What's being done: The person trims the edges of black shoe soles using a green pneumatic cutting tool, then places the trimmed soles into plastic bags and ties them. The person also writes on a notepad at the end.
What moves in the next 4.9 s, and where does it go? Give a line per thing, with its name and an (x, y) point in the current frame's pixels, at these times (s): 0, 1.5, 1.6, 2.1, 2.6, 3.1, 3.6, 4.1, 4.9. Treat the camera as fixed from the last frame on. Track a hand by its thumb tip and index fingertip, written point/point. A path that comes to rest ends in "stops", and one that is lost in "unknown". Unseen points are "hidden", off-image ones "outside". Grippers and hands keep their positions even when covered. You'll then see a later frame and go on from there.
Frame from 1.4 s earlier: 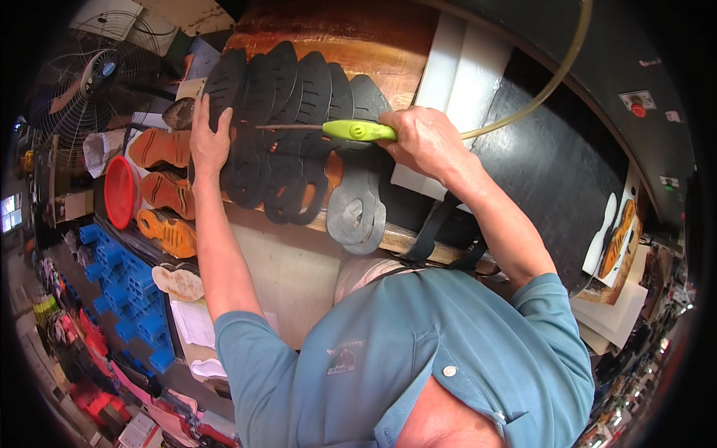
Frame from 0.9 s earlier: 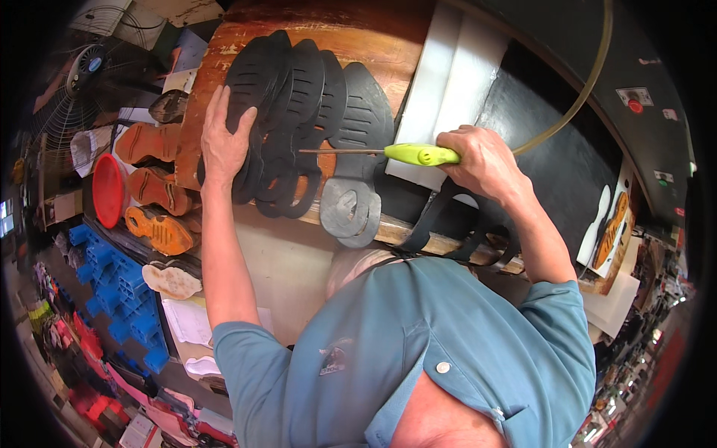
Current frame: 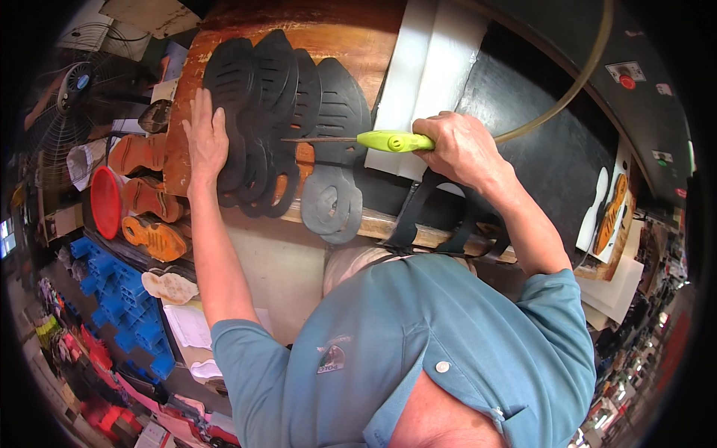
green pneumatic air gun: (393, 141) (398, 116) (389, 138) (423, 138) (433, 143) (449, 176) (447, 198) (394, 177) (323, 74)
stack of black shoe soles: (286, 129) (283, 134) (281, 133) (280, 129) (275, 131) (278, 132) (269, 132) (258, 128) (253, 124)
left hand: (222, 110)/(206, 90) (241, 118)/(228, 97) (237, 116)/(223, 95) (253, 114)/(215, 87) (243, 126)/(212, 95) (258, 134)/(219, 97) (261, 132)/(223, 96) (249, 126)/(221, 96) (210, 119)/(199, 99)
right hand: (421, 143)/(427, 137) (420, 124)/(429, 122) (415, 142)/(424, 137) (444, 147)/(452, 141) (451, 159)/(460, 153) (472, 184)/(480, 178) (472, 207)/(479, 200) (421, 180)/(427, 176) (341, 81)/(352, 75)

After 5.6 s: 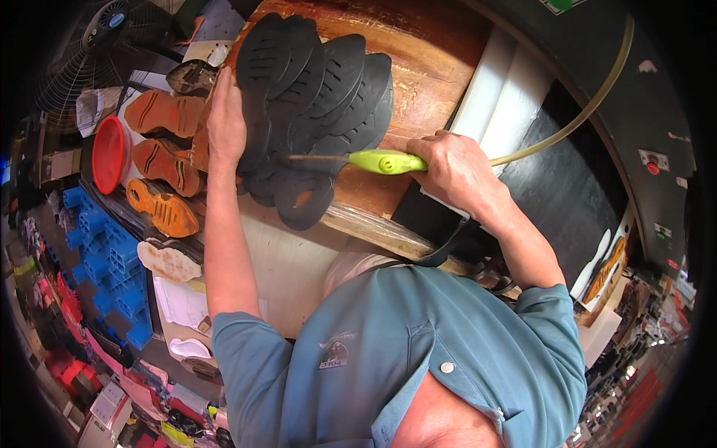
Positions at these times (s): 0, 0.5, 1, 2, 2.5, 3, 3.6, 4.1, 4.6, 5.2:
green pneumatic air gun: (385, 162) (477, 56) outside stops
stack of black shoe soles: (303, 118) (307, 114) (324, 122) (331, 110) (325, 132) (314, 138) (316, 136) (317, 127) (323, 138) (300, 143)
left hand: (239, 88)/(228, 69) (269, 98)/(242, 70) (295, 116)/(266, 85) (327, 120)/(326, 93) (340, 154)/(321, 119) (347, 146)/(336, 108) (358, 141)/(350, 107) (352, 121)/(352, 105) (302, 154)/(289, 157) (245, 155)/(240, 157)
right hand: (416, 168)/(422, 159) (479, 74)/(495, 45) (396, 141)/(386, 139) (362, 118)/(358, 84) (444, 74)/(415, 64) (401, 80)/(390, 66) (379, 140)/(400, 53) (375, 128)/(369, 90) (369, 130)/(359, 95) (357, 132)/(344, 83)

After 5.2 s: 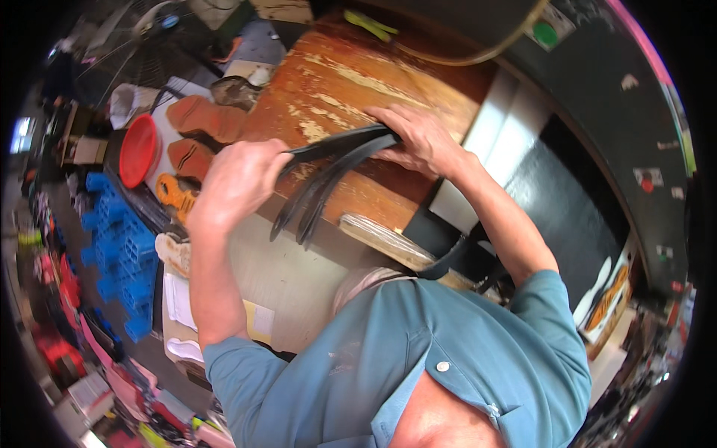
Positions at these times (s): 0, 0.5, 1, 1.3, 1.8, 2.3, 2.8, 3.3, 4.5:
stack of black shoe soles: (330, 157) (347, 143) (308, 146) (307, 148) (309, 155) (343, 151) (359, 163) (365, 152) (440, 180)
left hand: (284, 159)/(278, 161) (282, 160)/(279, 156) (236, 149)/(245, 149) (258, 150)/(256, 137) (280, 164)/(277, 142) (336, 166)/(327, 131) (354, 179)/(356, 143) (353, 161)/(344, 134) (392, 238)/(377, 164)
right hand: (379, 154)/(371, 111) (372, 153)/(367, 108) (377, 159)/(380, 142) (376, 157)/(381, 142) (376, 157)/(380, 141) (371, 154)/(363, 109) (378, 172)/(370, 114) (397, 138)/(403, 105) (406, 174)/(392, 174)

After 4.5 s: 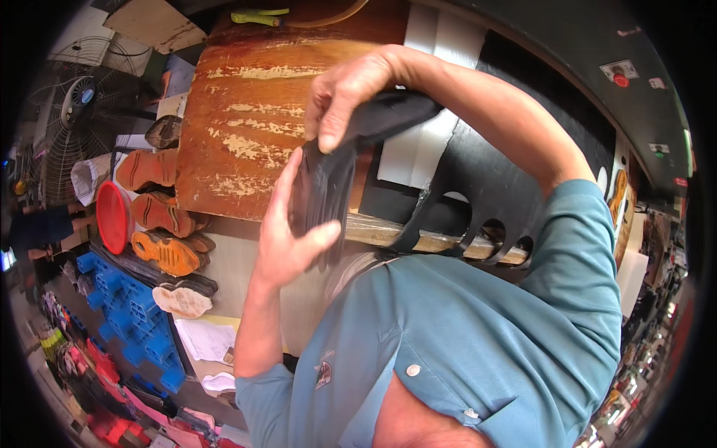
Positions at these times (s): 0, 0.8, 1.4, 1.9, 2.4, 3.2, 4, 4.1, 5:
green pneumatic air gun: (255, 17) (255, 17) (255, 17) (260, 25) (344, 167) (513, 199) (496, 182) (490, 192) (482, 179)
stack of black shoe soles: (342, 157) (361, 137) (363, 150) (365, 153) (365, 153) (356, 151) (338, 146) (335, 145) (315, 138)
left hand: (334, 229)/(300, 155) (377, 199)/(327, 158) (377, 180)/(330, 146) (264, 146)/(266, 131) (304, 119)/(336, 124) (344, 180)/(319, 144) (332, 182)/(309, 133) (332, 182)/(309, 133) (291, 160)/(266, 120)
right hand: (324, 156)/(321, 158) (367, 106)/(369, 88) (349, 94)/(344, 79) (354, 56)/(351, 49) (471, 248)/(455, 210) (517, 203)/(521, 194) (504, 191)/(509, 180) (504, 189)/(506, 177) (490, 189)/(489, 179)

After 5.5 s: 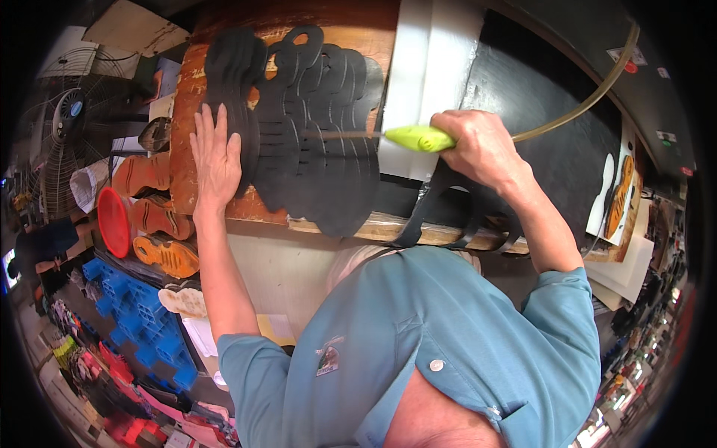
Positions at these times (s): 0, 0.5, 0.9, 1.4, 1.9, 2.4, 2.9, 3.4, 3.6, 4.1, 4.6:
green pneumatic air gun: (419, 138) (355, 115) (328, 98) (353, 97) (441, 131) (495, 179) (481, 171) (477, 93) (467, 91) hidden hidden
stack of black shoe soles: (300, 129) (283, 128) (279, 126) (285, 126) (300, 127) (319, 130) stops
left hand: (235, 134)/(220, 105) (210, 128)/(202, 106) (192, 129)/(183, 104) (210, 129)/(201, 104) unknown
right hand: (443, 147)/(442, 137) (386, 114)/(382, 104) (353, 97)/(356, 88) (376, 96)/(374, 85) (461, 136)/(461, 129) (512, 178)/(512, 169) (496, 174)/(499, 165) (490, 103)/(494, 97) (476, 99)/(489, 90) unknown

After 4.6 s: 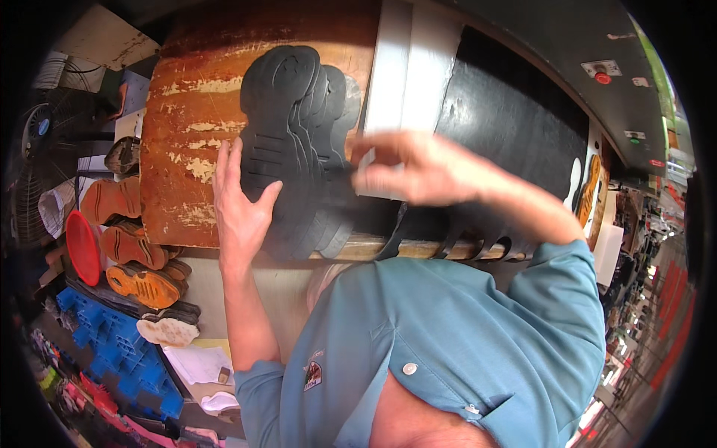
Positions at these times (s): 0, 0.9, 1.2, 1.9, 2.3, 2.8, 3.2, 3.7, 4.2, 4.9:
stack of black shoe soles: (297, 151) (294, 157) (280, 160) (267, 141) (272, 163) (271, 162) (276, 180) (260, 175) (258, 193) (262, 164)
left hand: (272, 185)/(237, 139) (278, 195)/(239, 157) (267, 193)/(254, 164) (243, 204)/(220, 165) (239, 217)/(228, 183) (236, 223)/(213, 198) (246, 221)/(217, 194) (246, 213)/(220, 190) (242, 225)/(208, 203) (252, 203)/(225, 197)
right hand: (363, 176)/(356, 143) (303, 216)/(304, 199) (291, 222)/(286, 186) (318, 144)/(283, 68) (311, 146)/(261, 83) (319, 164)/(290, 77) (322, 179)/(289, 115) (304, 175)/(291, 138) (310, 181)/(287, 138) (307, 160)/(304, 132)

